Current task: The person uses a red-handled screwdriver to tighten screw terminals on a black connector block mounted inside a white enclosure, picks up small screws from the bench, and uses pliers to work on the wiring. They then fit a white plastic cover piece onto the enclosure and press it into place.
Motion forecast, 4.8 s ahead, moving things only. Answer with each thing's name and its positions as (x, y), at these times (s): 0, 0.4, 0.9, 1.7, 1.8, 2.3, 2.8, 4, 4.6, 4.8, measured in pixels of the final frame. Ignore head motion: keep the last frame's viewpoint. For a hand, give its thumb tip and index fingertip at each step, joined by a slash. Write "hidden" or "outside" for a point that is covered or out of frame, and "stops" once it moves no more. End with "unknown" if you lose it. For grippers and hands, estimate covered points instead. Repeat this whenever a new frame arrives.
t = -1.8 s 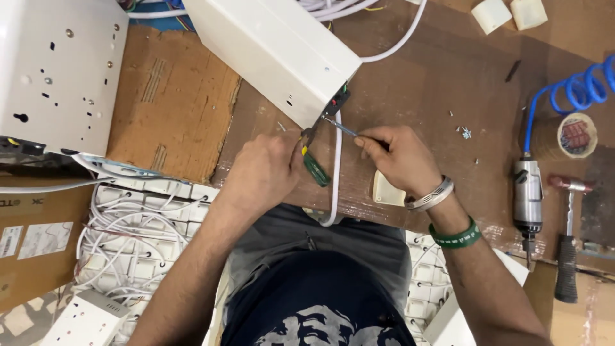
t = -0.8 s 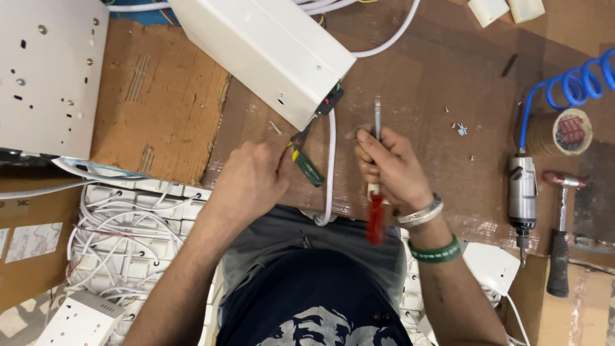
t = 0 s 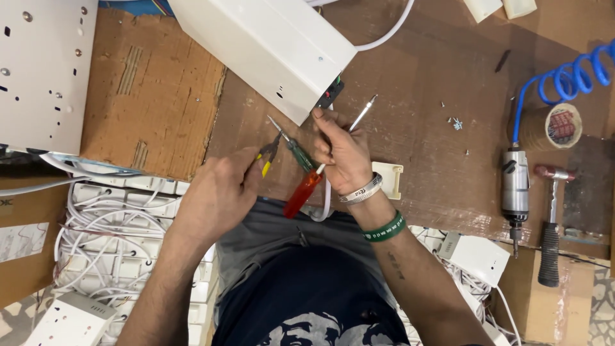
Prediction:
red-handled screwdriver: (325, 161) (323, 160) (329, 160) (348, 155) (352, 156) (347, 153) (295, 202) (334, 218) (426, 149) (449, 154)
yellow-handled pliers: (264, 163) (265, 163) (268, 160) (272, 160) (273, 158) (272, 154) (236, 171) (230, 138) (204, 107) (214, 100)
left hand: (266, 164)/(262, 171) (266, 166)/(262, 167) (268, 166)/(266, 160) (271, 165)/(273, 155) (270, 165)/(271, 156) (270, 164)/(271, 157) (244, 173)/(241, 177) (227, 150)/(225, 133) (194, 100)/(186, 95) (218, 109)/(218, 81)
right hand: (315, 110)/(319, 117) (316, 109)/(320, 112) (315, 108)/(317, 112) (317, 114)/(320, 108) (317, 113)/(319, 111) (323, 118)/(330, 106) (269, 156)/(267, 150) (313, 226)/(295, 213) (412, 175)/(429, 156) (426, 176)/(442, 157)

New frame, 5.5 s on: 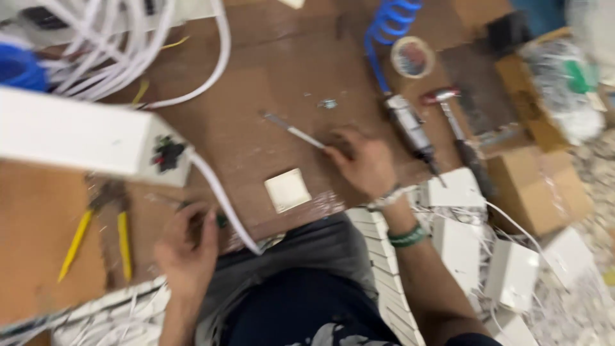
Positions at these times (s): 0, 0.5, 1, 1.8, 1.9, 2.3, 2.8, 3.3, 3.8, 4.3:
red-handled screwdriver: (318, 145) (309, 150) (309, 150) (309, 150) (309, 150) (313, 154) (294, 218) (290, 220) (293, 219) (286, 202)
white plastic cover piece: (287, 190) (266, 205) (231, 212) (277, 247) (276, 248) (255, 233) (238, 221) (237, 220) (242, 223) (243, 196)
small metal screw: hidden hidden hidden (275, 199) (275, 203) (238, 191) (214, 185) (211, 186) (219, 186) (218, 149)
left hand: (210, 220)/(204, 209) (258, 238)/(242, 198) (229, 224)/(227, 205) (273, 212)/(273, 198) (271, 212)/(273, 201) (230, 195)/(235, 189) (203, 189)/(215, 181) (200, 188)/(212, 182) (208, 189)/(216, 182) (207, 186)/(205, 172)
right hand: (328, 154)/(331, 136) (276, 227)/(267, 196) (302, 114)/(307, 100) (278, 201)/(273, 210) (279, 203)/(277, 208) (324, 168)/(331, 153) (325, 228)/(319, 206) (323, 229)/(314, 210) (324, 230)/(321, 208) (322, 210)/(312, 201)

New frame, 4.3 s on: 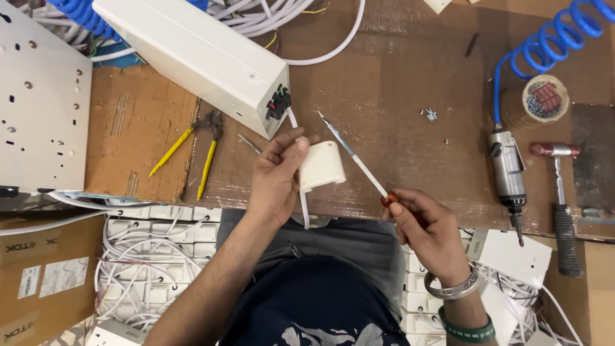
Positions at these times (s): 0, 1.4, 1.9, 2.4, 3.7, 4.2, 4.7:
red-handled screwdriver: (375, 183) (380, 185) (393, 188) (398, 196) (392, 191) (379, 186) (367, 181)
white plastic cover piece: (322, 165) (288, 161) (290, 106) (303, 135) (314, 169) (314, 169) (297, 205)
small metal screw: (320, 113) (323, 117) (327, 116) (323, 133) (329, 125) (316, 124) (316, 104)
left hand: (303, 142)/(301, 130) (286, 189)/(289, 138) (269, 137)/(302, 85) (291, 160)/(309, 114) (320, 123)/(330, 120) (306, 127)/(312, 119) (300, 174)/(305, 159)
right hand: (396, 206)/(388, 194) (391, 221)/(396, 195) (399, 222)/(403, 197) (405, 231)/(411, 202) (398, 225)/(400, 199) (381, 217)/(394, 192) (387, 206)/(374, 193)

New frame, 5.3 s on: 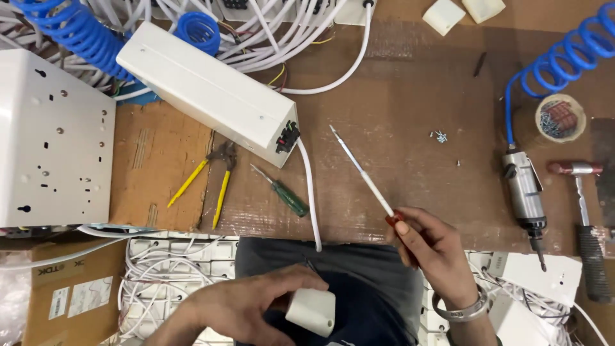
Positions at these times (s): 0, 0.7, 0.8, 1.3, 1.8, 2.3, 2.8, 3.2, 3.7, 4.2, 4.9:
red-handled screwdriver: (381, 200) (384, 192) (382, 205) (385, 211) (389, 207) (393, 200) (393, 198) (390, 188) (377, 166) (375, 161) (372, 164)
white plastic cover piece: (311, 310) (301, 151) (300, 137) (304, 152) (309, 160) (306, 164) (306, 165) (304, 158) (294, 142) stops
small metal screw: (332, 127) (334, 118) (326, 132) (323, 144) (324, 149) (322, 152) (325, 152) (324, 145) (310, 127) stops
left hand: (291, 341)/(324, 293) (270, 180)/(333, 112) (275, 173)/(325, 84) (289, 182)/(329, 95) (291, 198)/(337, 106) (282, 174)/(343, 116) (287, 184)/(345, 121) (280, 179)/(351, 110) (267, 157)/(332, 89) (272, 160)/(334, 92) (271, 158)/(328, 94)
right hand: (402, 226)/(390, 215) (402, 228)/(400, 208) (397, 234)/(396, 213) (401, 242)/(400, 216) (406, 237)/(404, 212) (411, 226)/(409, 204) (411, 225)/(409, 201) (408, 213)/(406, 190) (396, 189)/(394, 165) (396, 179)/(397, 163) (386, 189)/(389, 165)

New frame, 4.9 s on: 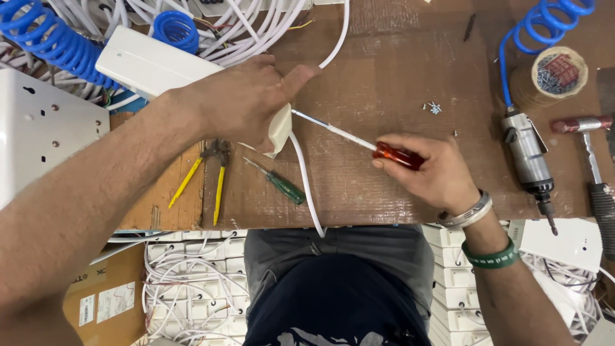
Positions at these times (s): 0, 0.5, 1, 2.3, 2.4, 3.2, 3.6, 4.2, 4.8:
red-handled screwdriver: (363, 143) (397, 181) (396, 185) (379, 153) (376, 150) (381, 150) (376, 150) (371, 146) (370, 142)
white plastic cover piece: (280, 130) (322, 149) (323, 149) (314, 126) (310, 124) (307, 127) (311, 124) (304, 118) (301, 117)
left hand: (259, 146)/(310, 73) (332, 197)/(321, 89) (296, 176)/(306, 134) (287, 144)/(298, 133) (286, 144)/(299, 124) (272, 153)/(288, 124) (279, 141)/(292, 131) (272, 137)/(293, 139) (270, 138)/(289, 142)
right hand: (380, 167)/(381, 142) (413, 214)/(411, 184) (417, 216)/(412, 195) (393, 177)/(392, 150) (390, 175)/(389, 147) (394, 174)/(392, 145) (389, 175)/(388, 147) (387, 170)/(385, 143) (386, 167)/(383, 143)

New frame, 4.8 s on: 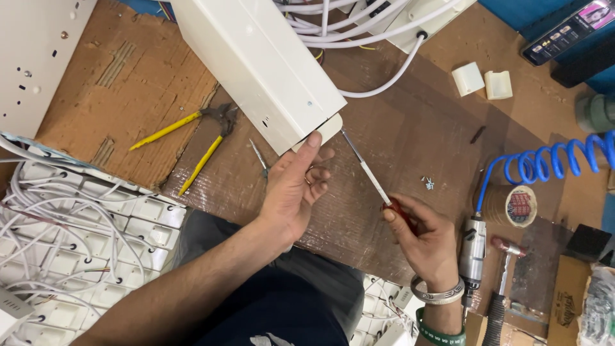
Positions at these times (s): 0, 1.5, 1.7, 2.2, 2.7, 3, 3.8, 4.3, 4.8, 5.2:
red-handled screwdriver: (381, 190) (389, 197) (387, 197) (388, 197) (384, 197) (383, 193) (375, 197) (388, 178) (381, 185) (382, 189)
white plastic cover piece: (327, 130) (319, 142) (319, 142) (319, 142) (319, 142) (319, 142) (319, 142) (314, 124) (308, 125) (307, 128)
left hand: (314, 143)/(317, 152) outside outside outside outside outside outside (328, 150)/(353, 90) (332, 140)/(363, 106) (332, 142)/(361, 109)
right hand: (385, 219)/(391, 197) (412, 215)/(403, 232) (393, 229)/(409, 214) (399, 225)/(399, 219) (406, 208)/(394, 231) (399, 219)/(397, 216) (385, 233)/(389, 217) (403, 198)/(406, 196) (394, 207)/(396, 198) (396, 210)/(390, 212)

